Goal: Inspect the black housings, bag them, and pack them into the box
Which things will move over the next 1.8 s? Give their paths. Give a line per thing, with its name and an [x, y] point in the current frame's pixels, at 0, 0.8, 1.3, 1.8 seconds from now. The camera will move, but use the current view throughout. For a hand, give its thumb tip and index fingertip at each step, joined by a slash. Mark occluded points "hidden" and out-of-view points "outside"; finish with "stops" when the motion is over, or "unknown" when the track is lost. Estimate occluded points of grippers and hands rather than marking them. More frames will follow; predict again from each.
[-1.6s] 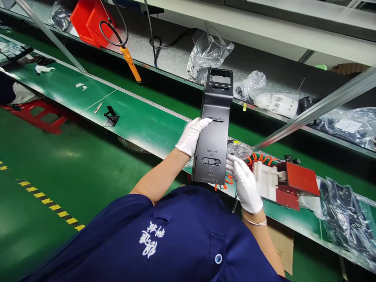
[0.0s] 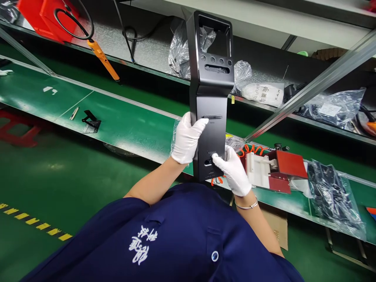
long black plastic housing: [211, 102] [184, 76] [145, 44] [108, 13]
left hand: [209, 117]/[204, 119] [192, 110]/[181, 110] [174, 110]/[162, 104] [153, 96]/[151, 94]
right hand: [210, 152]/[214, 147] [200, 152]/[216, 142] [201, 143]/[223, 130] [194, 141]/[225, 130]

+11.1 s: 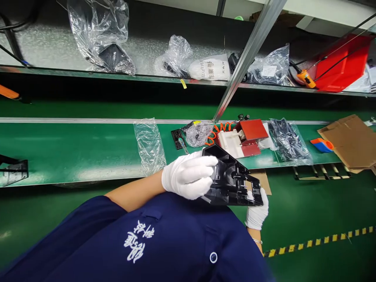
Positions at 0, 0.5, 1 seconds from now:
left hand: [206, 182]/[207, 183] [222, 165]/[222, 156] [197, 170]/[196, 166]

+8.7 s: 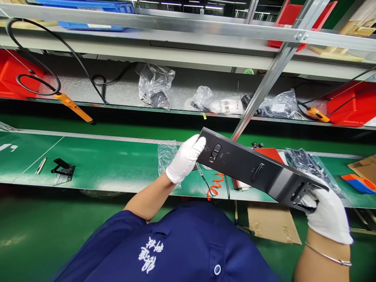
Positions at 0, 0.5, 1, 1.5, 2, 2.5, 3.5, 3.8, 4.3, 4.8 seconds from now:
long black plastic housing: [261, 171] [259, 168] [257, 165] [178, 115] [175, 111] [167, 105] [164, 105] [163, 103] [182, 133] [178, 125]

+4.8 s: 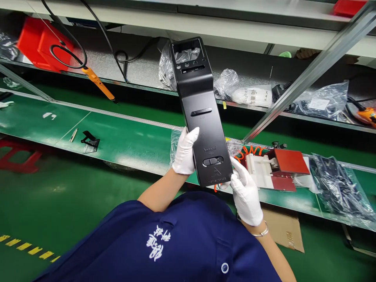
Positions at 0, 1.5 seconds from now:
long black plastic housing: [200, 112] [202, 131]
right hand: [230, 174]/[228, 158] [233, 167]/[228, 178]

